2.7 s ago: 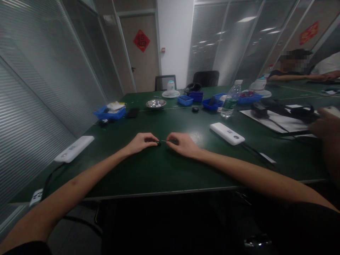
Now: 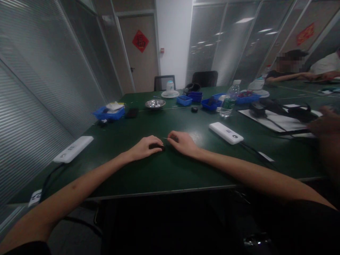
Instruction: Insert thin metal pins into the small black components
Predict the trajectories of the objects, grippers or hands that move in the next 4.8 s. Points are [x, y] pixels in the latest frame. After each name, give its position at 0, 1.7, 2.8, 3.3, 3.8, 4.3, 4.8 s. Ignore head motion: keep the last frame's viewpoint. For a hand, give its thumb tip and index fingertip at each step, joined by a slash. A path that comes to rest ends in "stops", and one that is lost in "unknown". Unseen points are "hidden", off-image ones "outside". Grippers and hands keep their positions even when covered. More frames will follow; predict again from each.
thin metal pin: [166, 138] [165, 141] [163, 143] [162, 145] [161, 145] hidden hidden
small black component: hidden hidden [158, 142] [158, 145] [158, 146] [160, 147] [161, 149]
left hand: [161, 150]/[164, 148] [112, 129]/[114, 127] [155, 142]/[159, 135] [157, 144]/[161, 139] [156, 145]/[161, 141] [158, 147]/[163, 143] [160, 149]/[164, 145]
right hand: [169, 140]/[169, 140] [168, 143]/[168, 142] [167, 146]/[166, 142] [167, 147]/[166, 144] [167, 149]/[164, 145] stops

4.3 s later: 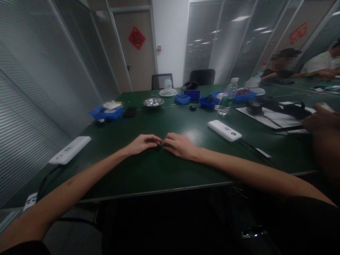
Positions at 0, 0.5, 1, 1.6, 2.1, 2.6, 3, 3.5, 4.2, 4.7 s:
small black component: [159, 146] [160, 148] [159, 146] [157, 142] [159, 146] [160, 146] [159, 146] [158, 142] [143, 132] [111, 128]
left hand: [157, 146]/[162, 142] [159, 148]/[163, 144] [159, 150]/[163, 141] [155, 142]/[157, 140] [156, 144]/[161, 144] [158, 145]/[163, 147] [158, 147]/[162, 132] [156, 144]/[161, 137] [141, 134]/[143, 130] [110, 130]/[112, 128]
right hand: [166, 149]/[162, 145] [166, 149]/[162, 145] [167, 146]/[164, 142] [167, 145]/[165, 141] [166, 148]/[163, 144] [166, 148]/[162, 145] [168, 140]/[167, 139] stops

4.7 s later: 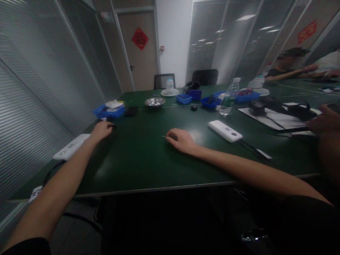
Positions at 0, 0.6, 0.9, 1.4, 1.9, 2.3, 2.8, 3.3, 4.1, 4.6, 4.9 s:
thin metal pin: [164, 136] [164, 137] [164, 137] [164, 137] [164, 138] [162, 143] [161, 145] [163, 140] [166, 134] stops
small black component: hidden hidden hidden [115, 126] [133, 129] [158, 145] [157, 145] [161, 147] [162, 145] [163, 149] [161, 148]
left hand: [112, 128]/[114, 126] [111, 127]/[115, 126] [111, 126]/[114, 125] [112, 126]/[115, 123] [132, 130]/[133, 125] [154, 147]/[159, 143] [154, 145]/[158, 144] [158, 147]/[163, 142] [161, 146]/[163, 146] [159, 151]/[164, 150] [158, 150]/[165, 146]
right hand: [168, 139]/[168, 138] [168, 140]/[167, 139] [168, 140]/[167, 139] [168, 140]/[167, 139] [167, 141]/[166, 139] [166, 145]/[165, 143] [166, 147]/[165, 145] [165, 146]/[163, 143] [169, 136]/[170, 136] stops

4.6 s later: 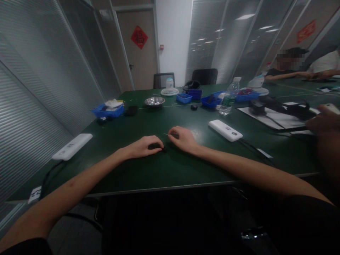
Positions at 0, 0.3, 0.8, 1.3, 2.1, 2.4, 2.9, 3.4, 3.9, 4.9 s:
thin metal pin: [166, 134] [166, 134] [166, 135] [165, 135] [165, 136] [165, 136] [165, 136] [165, 136] [162, 139] [162, 143]
small black component: [164, 149] [161, 147] [125, 127] [107, 127] hidden hidden hidden hidden hidden hidden
small black component: hidden hidden hidden hidden hidden hidden hidden [116, 126] [155, 138] [161, 145]
left hand: [160, 151]/[165, 149] [158, 150]/[165, 146] [124, 128]/[126, 125] [105, 130]/[108, 124] [110, 124]/[109, 120] [110, 124]/[109, 120] [110, 125]/[110, 122] [117, 126]/[117, 125] [153, 139]/[157, 136] [158, 146]/[163, 143]
right hand: [170, 136]/[169, 135] [170, 137]/[169, 136] [169, 137]/[169, 137] [169, 138]/[169, 137] [169, 138]/[169, 137] [169, 138]/[169, 137] [169, 138]/[169, 137] [169, 139]/[168, 138] [167, 142]/[166, 139] [165, 146]/[164, 144]

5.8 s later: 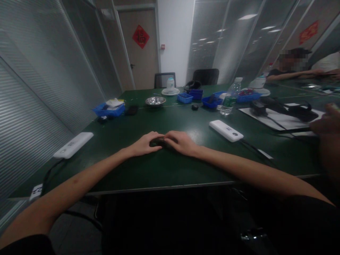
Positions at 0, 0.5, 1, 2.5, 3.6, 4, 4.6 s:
small black component: [162, 145] [160, 143] [122, 126] hidden hidden hidden hidden
small black component: hidden hidden hidden [116, 126] [143, 132] [161, 144] [160, 145]
left hand: [162, 148]/[166, 139] [156, 145]/[160, 143] [122, 128]/[121, 127] [116, 125]/[116, 126] [141, 132]/[143, 130] [158, 146]/[160, 145] [158, 145]/[160, 143]

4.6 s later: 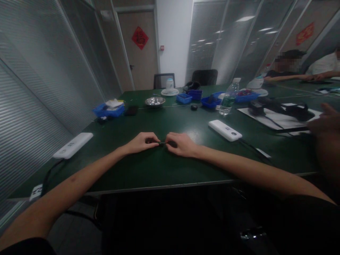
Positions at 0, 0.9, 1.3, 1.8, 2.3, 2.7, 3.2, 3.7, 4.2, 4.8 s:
left hand: [158, 145]/[160, 143] [158, 143]/[161, 143] [159, 144]/[161, 143] [159, 144]/[163, 144] [159, 143]/[163, 144] [160, 143]/[163, 144] [160, 144]/[164, 144] [160, 147]/[165, 135] [160, 147]/[165, 137] [161, 148]/[164, 138]

